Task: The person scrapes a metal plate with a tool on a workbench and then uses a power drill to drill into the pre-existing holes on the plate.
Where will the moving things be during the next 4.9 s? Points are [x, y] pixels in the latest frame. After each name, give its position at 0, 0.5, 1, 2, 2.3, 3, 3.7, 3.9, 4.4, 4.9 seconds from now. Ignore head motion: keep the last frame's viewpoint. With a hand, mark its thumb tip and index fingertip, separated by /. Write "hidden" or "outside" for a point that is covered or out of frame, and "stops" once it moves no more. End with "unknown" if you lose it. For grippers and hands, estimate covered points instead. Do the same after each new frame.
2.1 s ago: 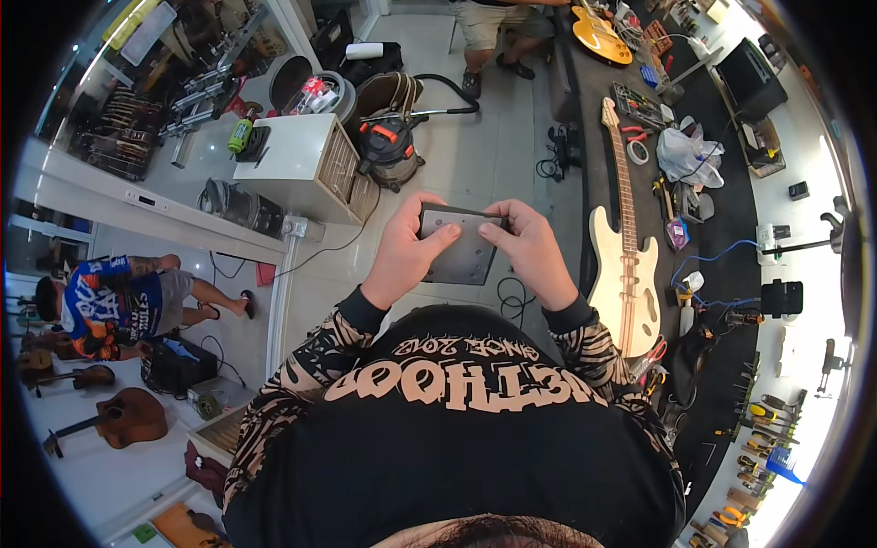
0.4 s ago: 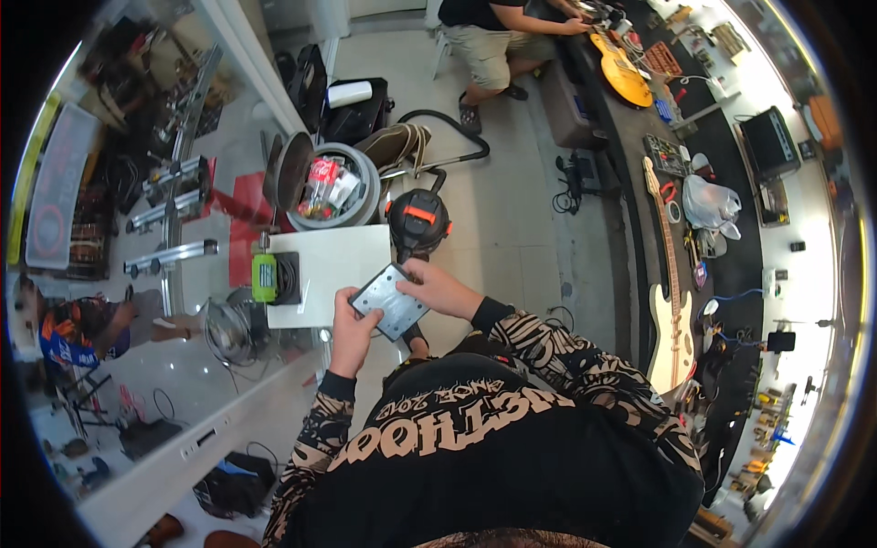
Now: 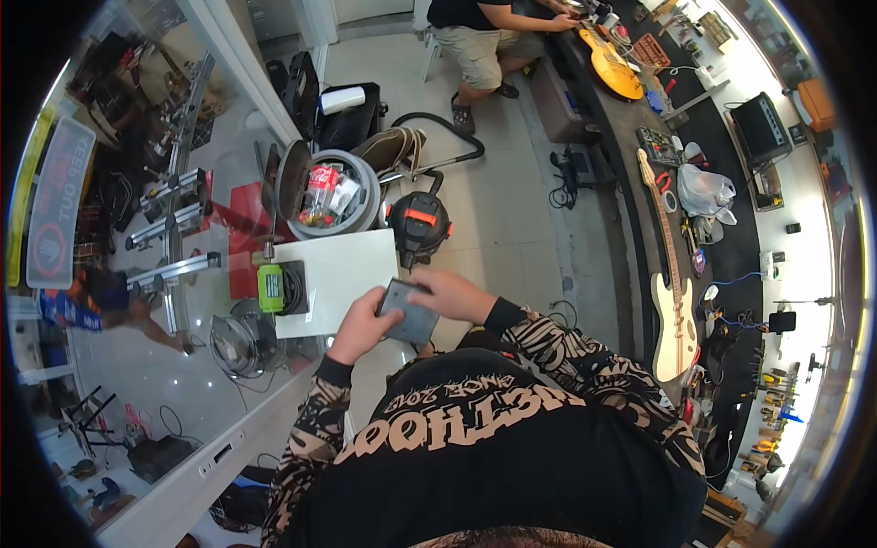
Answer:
square perforated metal plate with black backing: [408, 311] [407, 300] [369, 298] [365, 296] [365, 296] [369, 305] [388, 280] stops
left hand: [400, 314]/[387, 309] [395, 304]/[387, 297] [364, 311]/[358, 298] [329, 318]/[321, 320] [330, 327]/[318, 327] [335, 344]/[333, 344] [355, 294]/[348, 271] stops
right hand: [412, 298]/[415, 290] [423, 288]/[428, 279] [420, 302]/[424, 274] [466, 327]/[464, 322] [442, 313]/[435, 309] [363, 320]/[346, 312] [376, 284]/[360, 272] stops

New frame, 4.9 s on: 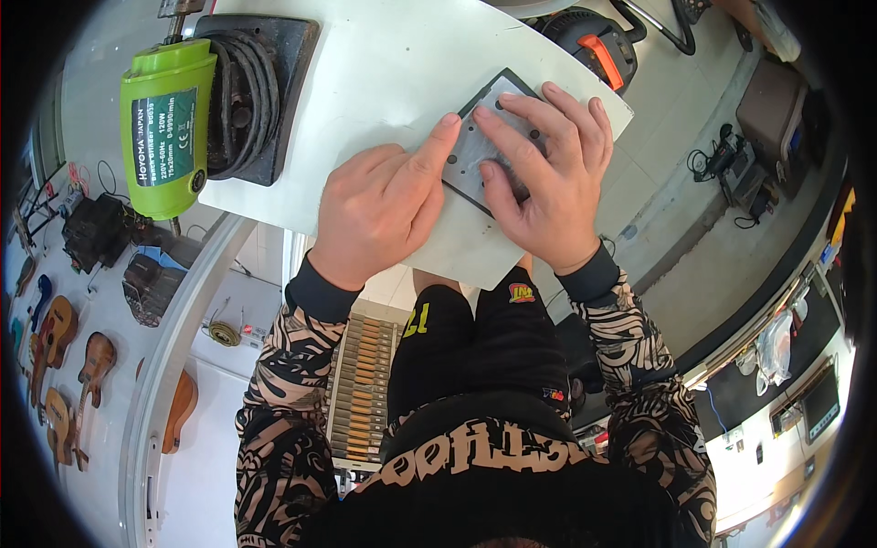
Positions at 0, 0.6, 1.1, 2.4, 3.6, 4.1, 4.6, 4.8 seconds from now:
square perforated metal plate with black backing: [503, 142] [510, 142] [501, 150] [506, 138] [510, 149] [522, 149] stops
left hand: [426, 167]/[455, 111] [423, 183]/[467, 110] [425, 181]/[463, 109] [448, 162]/[479, 102] [433, 183]/[476, 112] [447, 189]/[490, 117] [448, 194]/[490, 124] [445, 196]/[486, 126]
right hand: [496, 162]/[478, 118] [506, 166]/[494, 127] [507, 170]/[502, 132] [509, 163]/[507, 127] [509, 170]/[507, 132] [513, 170]/[515, 138] stops

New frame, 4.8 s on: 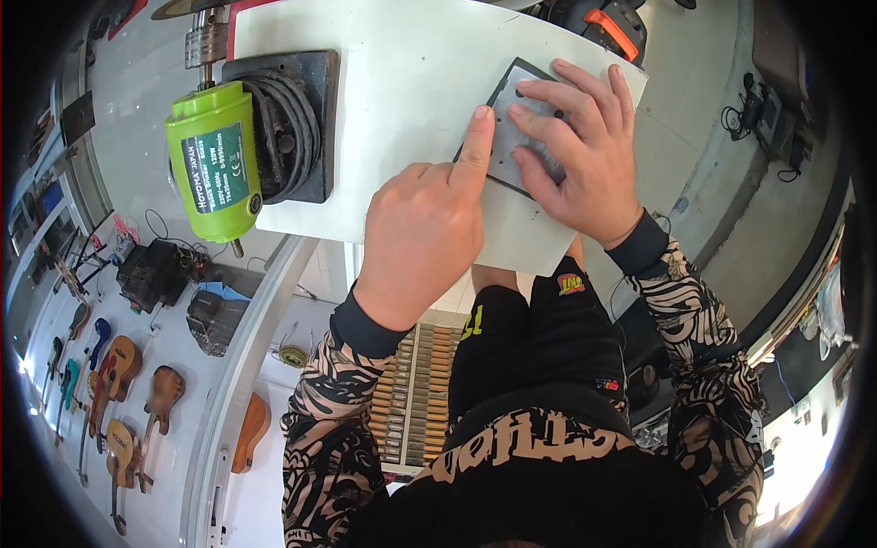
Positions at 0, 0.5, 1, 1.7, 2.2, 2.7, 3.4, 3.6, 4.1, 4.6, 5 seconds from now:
square perforated metal plate with black backing: [536, 130] [533, 129] [528, 126] [524, 126] [521, 127] [518, 126] [535, 161] [543, 175] [543, 182] [538, 182] [535, 181]
thin metal cutting blade: hidden hidden hidden hidden hidden hidden [431, 176] [482, 143] hidden hidden hidden
left hand: [460, 188]/[480, 113] [455, 195]/[474, 118] [448, 204]/[465, 128] [439, 225]/[453, 146] [434, 237]/[444, 161] [429, 239]/[440, 166] [426, 223]/[414, 169] [465, 208]/[468, 146] [478, 209]/[491, 144] stops

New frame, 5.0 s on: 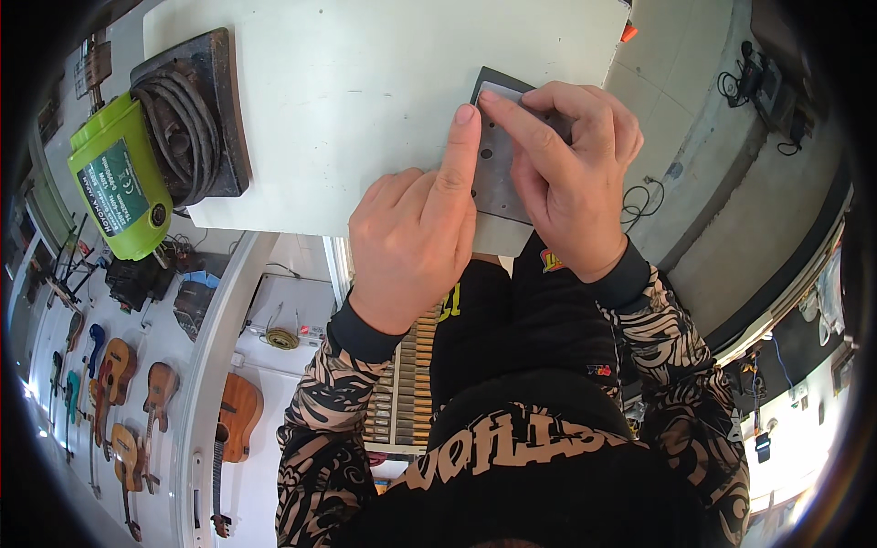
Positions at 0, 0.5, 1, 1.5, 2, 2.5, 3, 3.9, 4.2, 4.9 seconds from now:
square perforated metal plate with black backing: [523, 152] [519, 151] [518, 141] [515, 133] [506, 126] [505, 120] [504, 116] [481, 112] [481, 110] [470, 111]
left hand: [452, 180]/[463, 106] [446, 179]/[460, 106] [448, 183]/[462, 92] [448, 177]/[452, 81] [440, 184]/[443, 91] [435, 200]/[439, 108] [437, 210]/[438, 121] [417, 224]/[417, 140] [413, 224]/[420, 141] [419, 236]/[413, 155]

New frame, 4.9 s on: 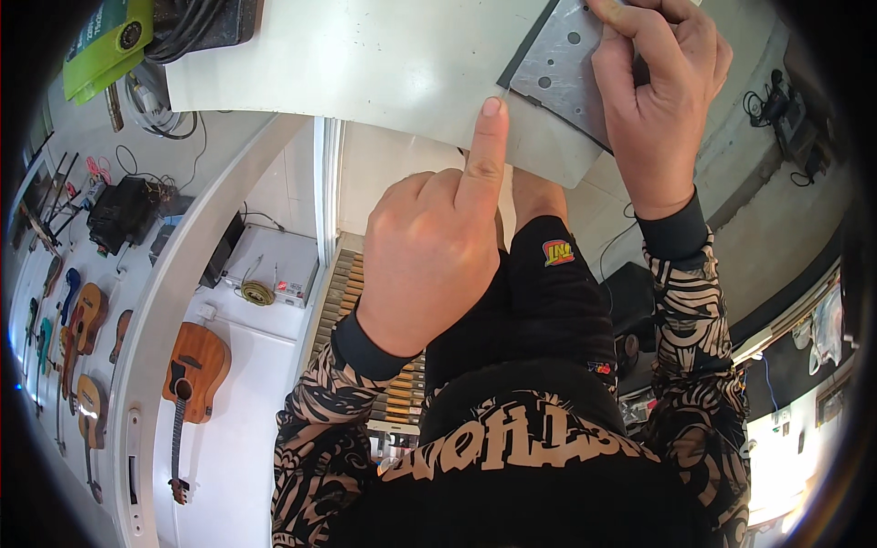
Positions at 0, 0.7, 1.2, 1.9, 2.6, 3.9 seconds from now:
square perforated metal plate with black backing: [584, 68] [582, 74] [595, 85] [613, 71] [572, 80] [598, 97]
thin metal cutting blade: [502, 96] [498, 101] [499, 107] [497, 100] [479, 23] hidden
left hand: [468, 195]/[493, 99] [454, 200]/[484, 112] [452, 195]/[487, 115] [444, 187]/[490, 113] [456, 117]/[452, 29] [498, 125]/[546, 16]
right hand: [621, 34]/[608, 13] [623, 29]/[608, 6] [669, 49]/outside [687, 61]/[687, 31] [621, 166]/[635, 148] [567, 69]/[574, 26]

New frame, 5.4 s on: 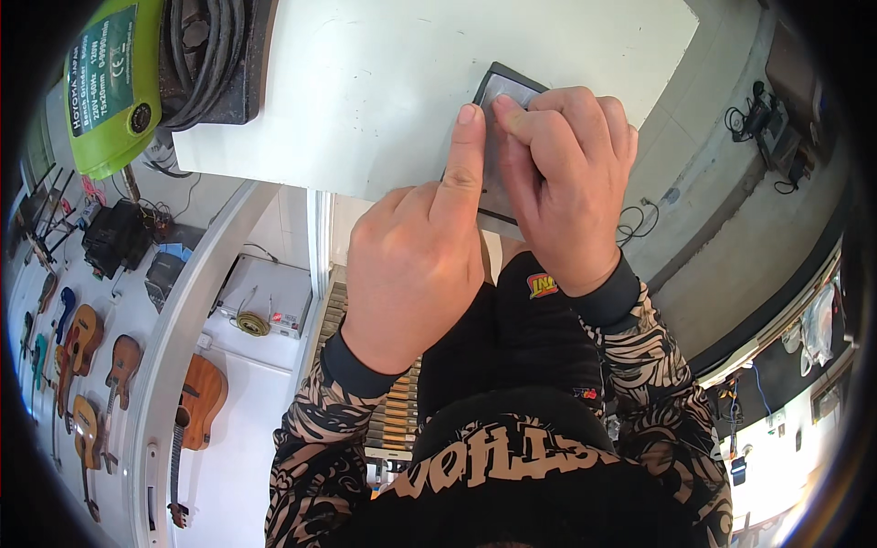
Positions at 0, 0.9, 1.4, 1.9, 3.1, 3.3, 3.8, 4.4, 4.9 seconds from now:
square perforated metal plate with black backing: [529, 148] [525, 142] [520, 141] [515, 136] [497, 138] [497, 143] [519, 163] [549, 154] [546, 173]
thin metal cutting blade: hidden hidden hidden hidden [431, 186] [433, 191] [437, 192] [472, 133] hidden
thin black rubber strip: hidden hidden hidden hidden hidden [464, 127] [464, 127] [488, 105] [470, 123]
left hand: [450, 206]/[468, 108] [443, 218]/[456, 122] [433, 223]/[449, 140] [423, 243]/[439, 156] [416, 271]/[416, 196] [410, 274]/[418, 201] [412, 264]/[423, 203] [454, 208]/[456, 143] [474, 197]/[498, 119]
right hand: [501, 126]/[504, 121] [505, 128]/[499, 106] [500, 120]/[498, 104] [499, 107]/[503, 105] [494, 96]/[496, 92] [495, 94]/[497, 91] [517, 170]/[571, 92] [604, 150]/[610, 136] [523, 144]/[525, 122]

